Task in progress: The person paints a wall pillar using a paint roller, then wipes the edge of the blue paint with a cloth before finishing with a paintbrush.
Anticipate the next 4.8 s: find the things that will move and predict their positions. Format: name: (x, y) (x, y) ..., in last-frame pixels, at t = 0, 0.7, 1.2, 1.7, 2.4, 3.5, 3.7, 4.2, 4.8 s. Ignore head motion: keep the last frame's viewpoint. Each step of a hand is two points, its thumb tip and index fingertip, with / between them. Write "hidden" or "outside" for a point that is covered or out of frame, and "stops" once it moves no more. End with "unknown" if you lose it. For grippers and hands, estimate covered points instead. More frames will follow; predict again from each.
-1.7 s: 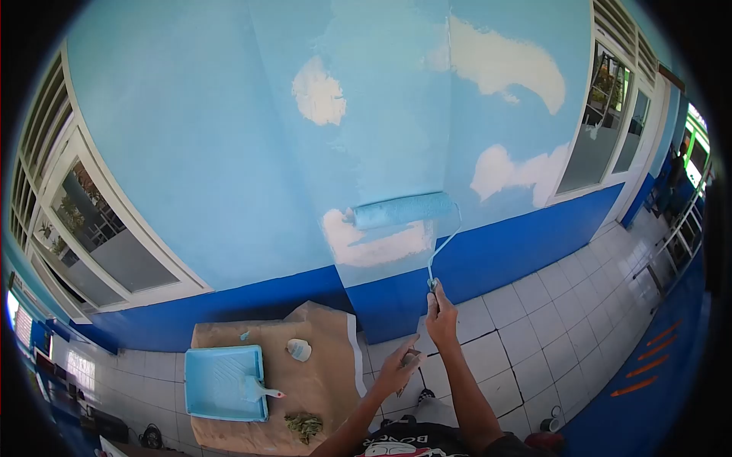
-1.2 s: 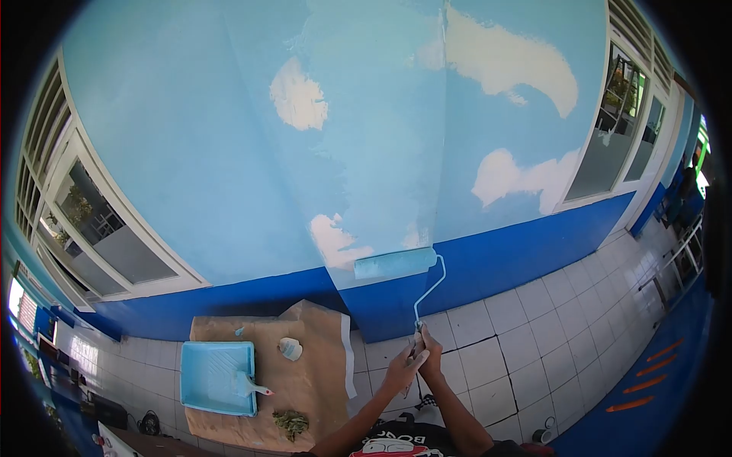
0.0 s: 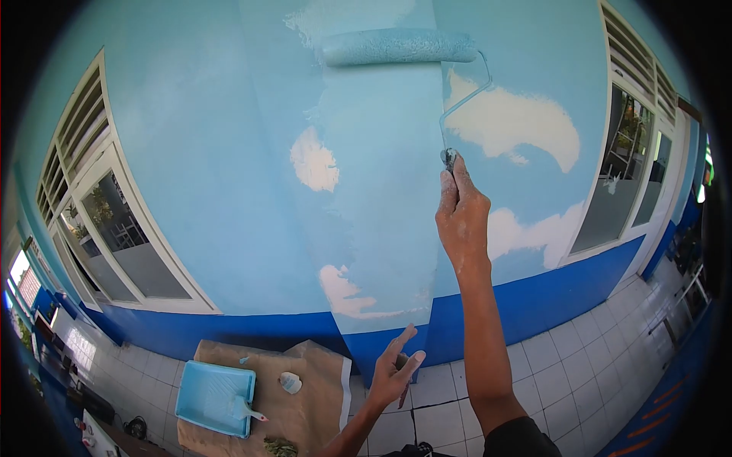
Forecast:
light blue paint roller: (400, 47) (408, 171) (415, 144) (416, 297) (403, 277) (392, 324) (385, 311) (378, 319) (365, 280)
small paint-stained sandpaper piece: (403, 371) (393, 390) (396, 392) (398, 401) (412, 398) hidden hidden hidden (375, 425)
left hand: (422, 352)/(408, 326) (408, 367)/(403, 353) (406, 366)/(403, 353) (409, 378)/(404, 369) (410, 368)/(417, 370) (405, 414)/(408, 418) (399, 410)/(403, 414) (392, 411)/(397, 418) (377, 397)/(382, 403)
right hand: (447, 181)/(455, 162) (442, 288)/(451, 267) (453, 264)/(459, 243) (442, 367)/(446, 354) (429, 356)/(432, 338) (406, 389)/(408, 376) (400, 383)/(402, 371) (394, 386)/(396, 373) (379, 369)/(382, 354)

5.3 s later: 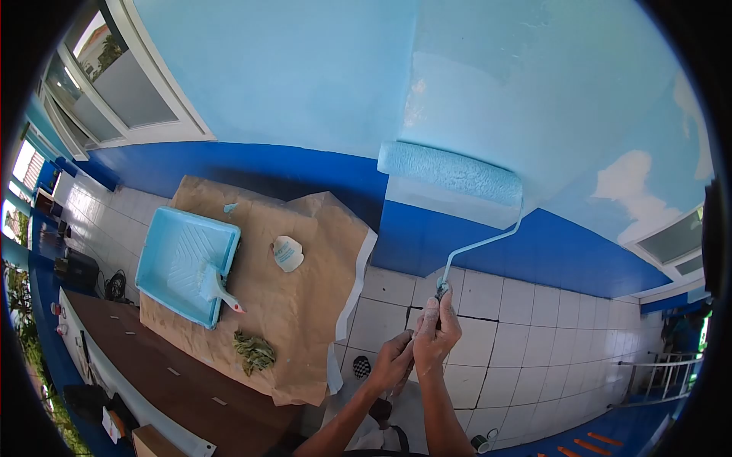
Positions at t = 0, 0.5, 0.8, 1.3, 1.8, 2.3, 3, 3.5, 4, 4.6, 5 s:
light blue paint roller: (451, 173) (432, 195) (445, 160) (421, 213) (419, 215) (452, 148) hidden hidden outside (454, 105) hidden
small paint-stained sandpaper piece: (400, 380) (385, 379) (382, 368) (383, 369) (384, 370) (385, 371) (391, 372) (254, 343) (204, 338) (219, 357) (219, 364)
left hand: (415, 339)/(422, 344) (400, 344)/(400, 354) (402, 331)/(402, 338) (392, 345)/(393, 352) (395, 340)/(393, 350) (405, 326)/(411, 336) (419, 331)/(439, 327) (270, 317)/(277, 314) (204, 330)/(209, 313) (224, 344)/(227, 343) (221, 351)/(221, 356)
right hand: (436, 303)/(446, 284) (418, 310)/(427, 293) (422, 297)/(432, 278) (407, 313)/(415, 300) (410, 312)/(417, 296) (433, 290)/(446, 269) (563, 155)/(587, 118) unknown

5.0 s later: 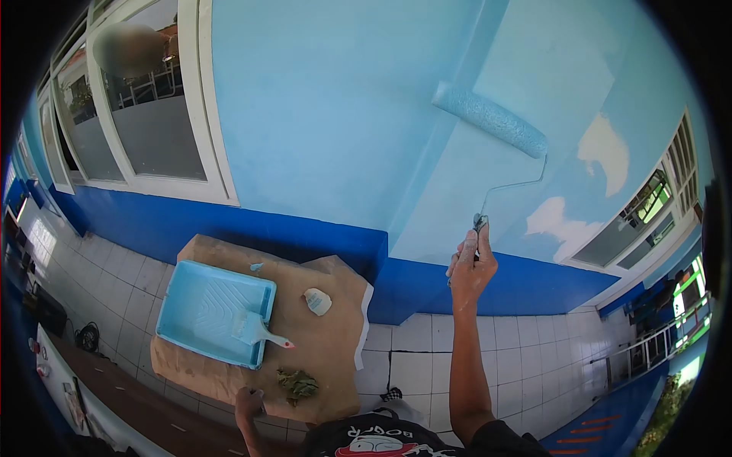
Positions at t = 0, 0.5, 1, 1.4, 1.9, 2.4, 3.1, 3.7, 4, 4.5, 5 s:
light blue paint roller: (492, 119) (425, 228) (475, 149) (541, 93) (463, 227) (444, 260) (467, 250) (468, 259) (475, 251) (476, 251) (537, 182)
left hand: (260, 392)/(259, 398) (254, 384)/(245, 381) (250, 379)/(240, 374) (270, 359)/(263, 353) (407, 339)/(402, 334) (450, 318)/(447, 324) (472, 310)/(471, 318) (473, 313)/(471, 324) (479, 307)/(478, 316) (483, 308)/(481, 318) (531, 264)/(528, 264)
right hand: (471, 234)/(479, 218) (414, 310)/(419, 298) (467, 258)/(474, 242) (531, 204)/(533, 189) (463, 304)/(467, 293) (451, 326)/(452, 317) (472, 321)/(475, 309) (473, 324)/(474, 314) (481, 317)/(483, 307) (481, 320)/(482, 310) (535, 269)/(540, 254)

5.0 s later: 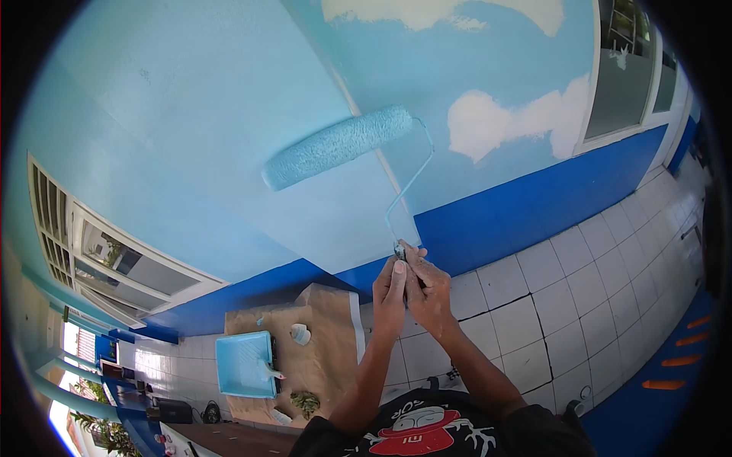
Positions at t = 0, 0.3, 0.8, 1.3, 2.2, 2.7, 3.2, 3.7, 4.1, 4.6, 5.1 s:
light blue paint roller: (339, 145) (289, 60) (369, 190) (378, 210) hidden (201, 107) (72, 65) hidden (77, 99) hidden (233, 163)
left hand: (395, 261)/(414, 251) (376, 262)/(398, 245) (398, 288)/(418, 287) (423, 310)/(432, 311) (393, 318)/(412, 317) (378, 342)/(399, 341) (357, 355)/(384, 355) (344, 355)/(368, 356) (328, 357)/(352, 357) (319, 365)/(345, 365) (335, 370)/(357, 371)
right hand: (407, 265)/(404, 240) (385, 205)/(383, 176) (434, 281)/(432, 262) (443, 290)/(439, 275) (160, 23)/outside (295, 231)/(297, 196) (139, 119)/(152, 82) (94, 95)/(109, 63) (140, 165)/(148, 120) (83, 66)/(96, 43) (304, 272)/(305, 247)

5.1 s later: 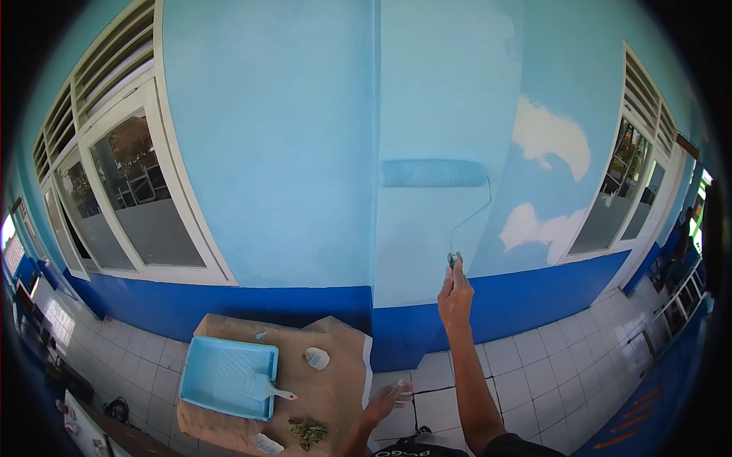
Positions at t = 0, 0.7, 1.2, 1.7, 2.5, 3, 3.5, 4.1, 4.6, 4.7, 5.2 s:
light blue paint roller: (433, 174) (416, 306) (429, 322) (433, 313) (432, 313) (434, 313) (443, 261) (443, 279) (464, 227) (459, 247) (445, 302)
left hand: (400, 380)/(410, 388) (415, 391)/(419, 400) (432, 383)/(430, 387) (452, 358)/(446, 357) (454, 357)/(449, 354) (456, 356)/(450, 353) (471, 323)/(463, 316) (465, 334)/(459, 328) (427, 363)/(424, 361) (422, 374)/(419, 374) (455, 362)/(450, 365)
right hand: (449, 271)/(460, 252) (433, 360)/(436, 352) (448, 379)/(449, 376) (454, 364)/(453, 359) (457, 361)/(456, 354) (459, 361)/(457, 354) (473, 326)/(473, 316) (466, 340)/(466, 331) (491, 298)/(488, 289) (488, 311)/(485, 302) (486, 342)/(483, 337)

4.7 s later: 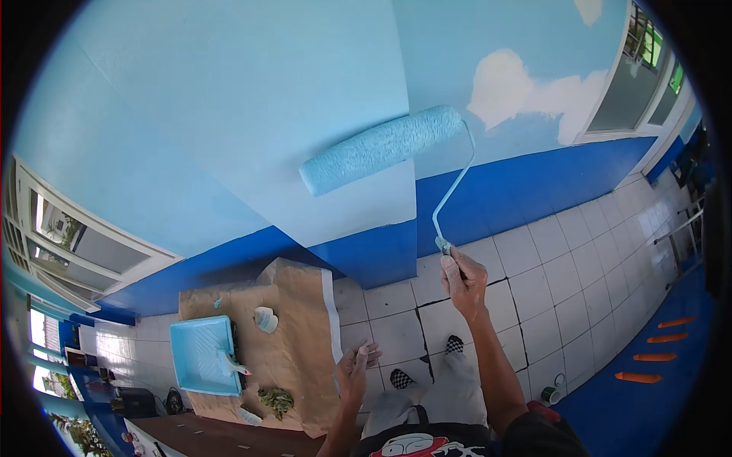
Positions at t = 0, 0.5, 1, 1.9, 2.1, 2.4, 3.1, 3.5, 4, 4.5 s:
light blue paint roller: (382, 147) (399, 225) (367, 127) hidden hidden hidden hidden hidden hidden hidden
left hand: (363, 347)/(367, 339) (413, 324)/(413, 321) (443, 304)/(439, 300) (433, 305)/(429, 295) (443, 304)/(437, 293) (441, 308)/(437, 296) (410, 333)/(416, 319) (421, 330)/(428, 311) (612, 397)/(548, 186) outside/(448, 118)
right hand: (451, 257)/(445, 239) (469, 281)/(464, 272) (479, 221)/(472, 202) unknown

